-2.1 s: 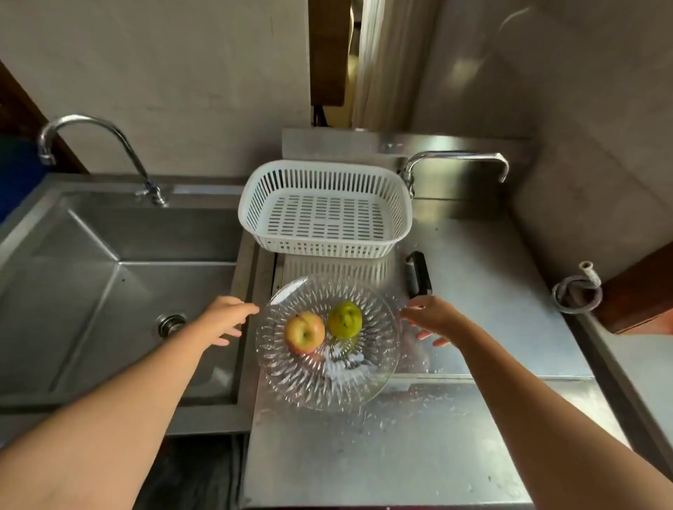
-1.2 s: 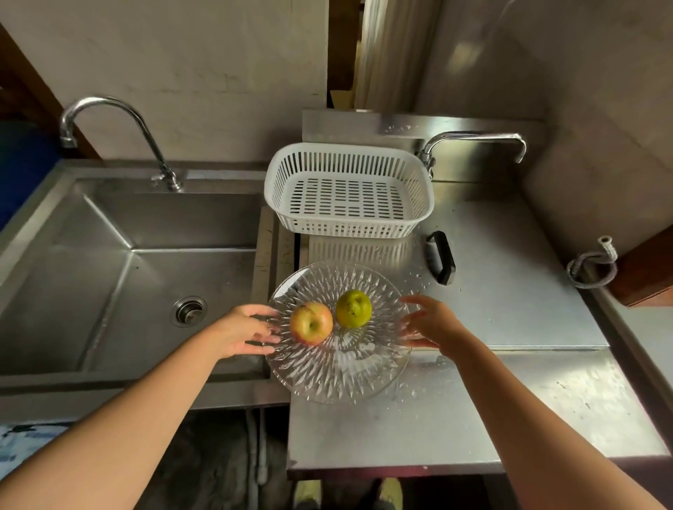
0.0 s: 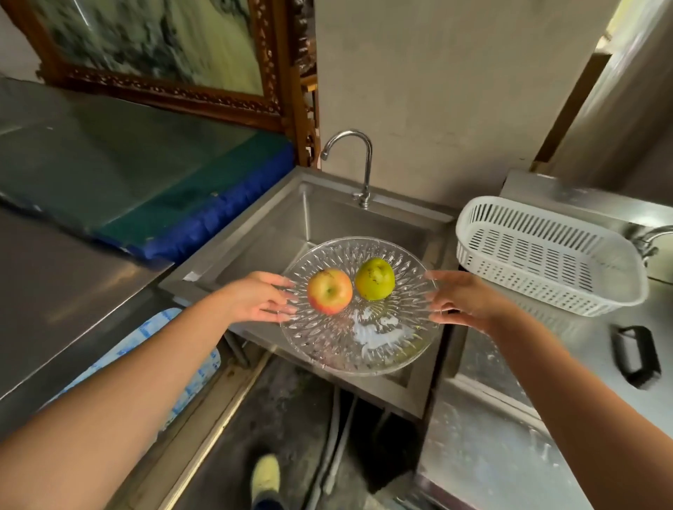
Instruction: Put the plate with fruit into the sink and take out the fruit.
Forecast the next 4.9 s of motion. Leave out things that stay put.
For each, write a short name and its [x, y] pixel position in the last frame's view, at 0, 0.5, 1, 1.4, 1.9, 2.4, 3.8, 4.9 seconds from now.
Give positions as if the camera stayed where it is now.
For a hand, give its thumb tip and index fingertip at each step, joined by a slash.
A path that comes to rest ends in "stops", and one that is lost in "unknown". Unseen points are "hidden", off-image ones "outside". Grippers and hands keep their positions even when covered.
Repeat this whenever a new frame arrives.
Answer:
clear glass plate: [361, 306] [323, 255] [330, 266] [328, 289] [333, 299] [330, 305] [323, 283] [323, 283]
red-yellow apple: [329, 291] [309, 245] [319, 260] [317, 285] [323, 295] [319, 302] [312, 254] [153, 208]
green apple: [374, 280] [341, 241] [344, 258] [340, 284] [344, 295] [340, 303] [331, 258] [177, 204]
left hand: [286, 303]/[295, 285] [274, 245]/[287, 230] [292, 258]/[302, 246] [296, 280]/[303, 272] [303, 290]/[309, 284] [298, 296]/[306, 289] [314, 254]/[310, 247] [157, 209]/[149, 200]
right hand: [427, 307]/[416, 277] [374, 268]/[377, 250] [368, 281]/[368, 264] [358, 301]/[363, 293] [358, 311]/[362, 301] [352, 318]/[357, 305] [325, 264]/[334, 252] [170, 208]/[179, 198]

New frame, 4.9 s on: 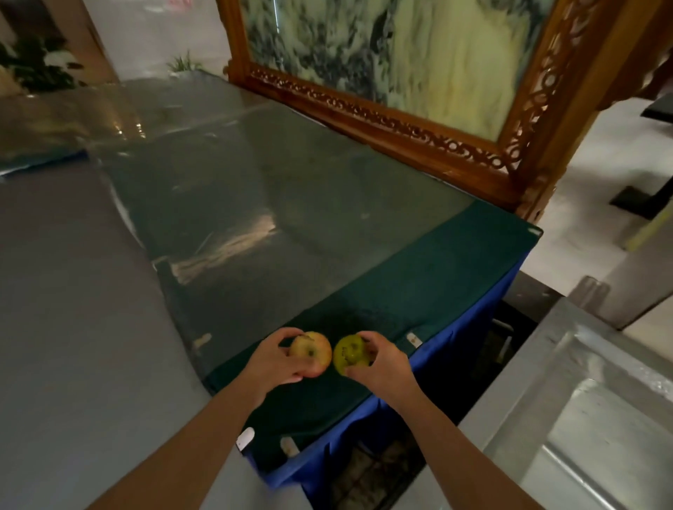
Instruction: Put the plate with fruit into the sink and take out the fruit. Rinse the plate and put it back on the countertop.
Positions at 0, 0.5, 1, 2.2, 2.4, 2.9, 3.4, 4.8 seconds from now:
left hand: [318, 363]/[309, 336] [320, 363]/[292, 314] outside/[585, 509] outside outside outside [606, 498]/[603, 458] outside/[595, 473]
right hand: [340, 368]/[355, 334] [375, 385]/[398, 334] outside outside outside outside outside outside

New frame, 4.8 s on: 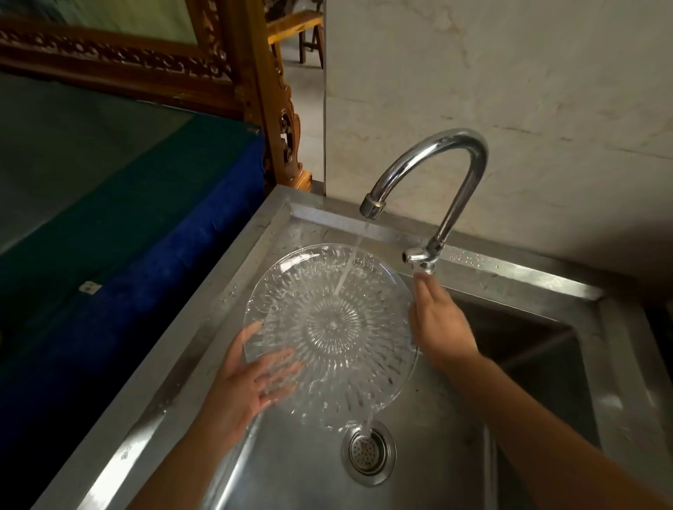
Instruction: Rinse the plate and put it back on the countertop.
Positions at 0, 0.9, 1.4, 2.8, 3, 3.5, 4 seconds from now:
clear glass plate: [331, 332] [361, 329] [453, 318] hidden outside outside hidden
left hand: [279, 356]/[268, 323] [275, 352]/[284, 328] [238, 311]/[251, 275] outside outside outside unknown
right hand: [412, 297]/[412, 268] [456, 357]/[449, 329] outside unknown

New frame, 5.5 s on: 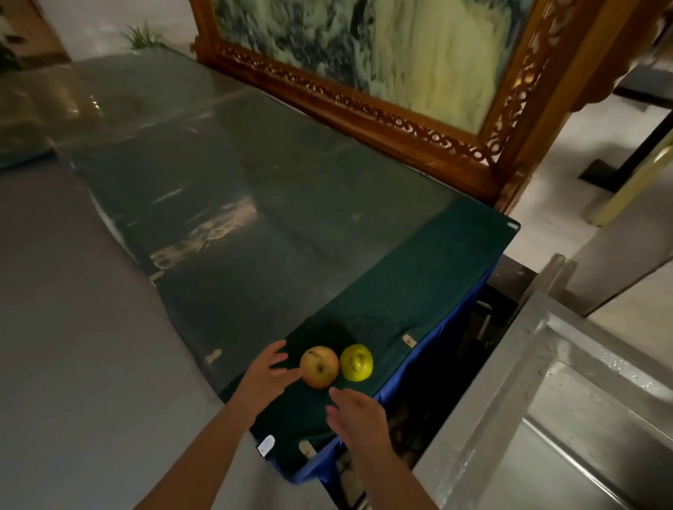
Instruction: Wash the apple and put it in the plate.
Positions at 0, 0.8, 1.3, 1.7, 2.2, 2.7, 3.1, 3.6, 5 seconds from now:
red-yellow apple: [319, 367] [371, 384] [640, 494] [658, 463] outside [662, 455] outside [671, 444] outside
left hand: [302, 373]/[290, 346] [381, 408]/[370, 374] [643, 499]/[624, 473] [668, 465]/[643, 444] outside/[664, 451] [665, 451]/[637, 430] outside [653, 421]/[662, 425] [657, 422]/[655, 434]
right hand: [330, 398]/[332, 393] [383, 409]/[385, 398] outside outside outside outside outside/[667, 435] outside/[663, 420] outside

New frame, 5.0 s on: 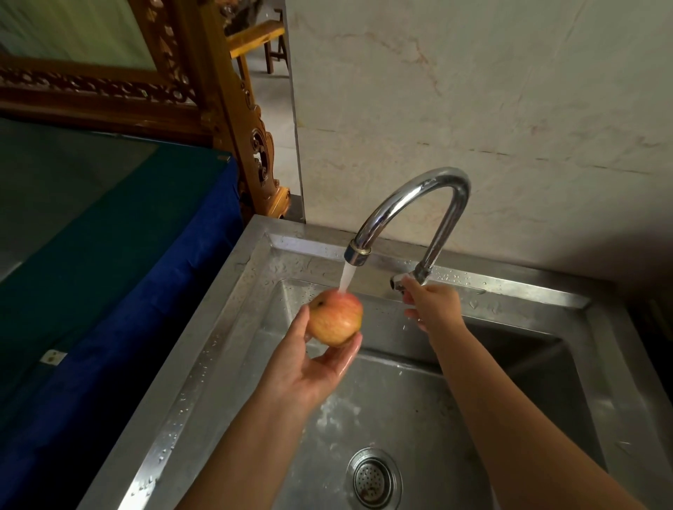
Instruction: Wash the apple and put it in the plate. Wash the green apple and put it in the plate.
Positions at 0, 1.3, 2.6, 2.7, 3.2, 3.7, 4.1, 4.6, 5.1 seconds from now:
green apple: outside outside outside outside outside outside outside [314, 356] [340, 327]

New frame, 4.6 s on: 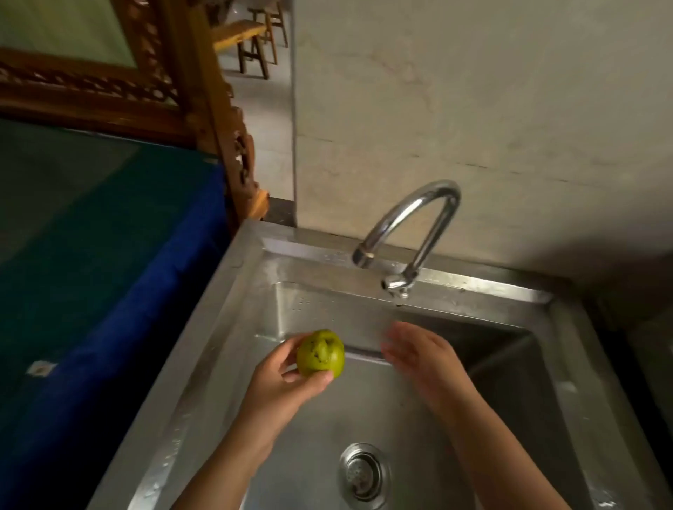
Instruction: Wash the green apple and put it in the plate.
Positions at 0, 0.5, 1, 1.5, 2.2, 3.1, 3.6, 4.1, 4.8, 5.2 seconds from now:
green apple: [320, 355] [342, 326] [337, 297] [348, 305] [348, 308] [341, 312] [350, 324] [578, 391] hidden hidden
left hand: [333, 378]/[325, 342] [349, 344]/[341, 312] [350, 301]/[333, 272] [344, 292]/[350, 271] [339, 291]/[343, 288] [332, 303]/[342, 307] [345, 327]/[342, 311] [568, 431]/[546, 334] unknown
right hand: [399, 332]/[385, 324] [407, 295]/[388, 291] [346, 302]/[335, 279] [350, 306]/[338, 279] [364, 292]/[348, 303] [393, 277]/[393, 288] [399, 308]/[409, 313] [560, 432]/[568, 366] unknown

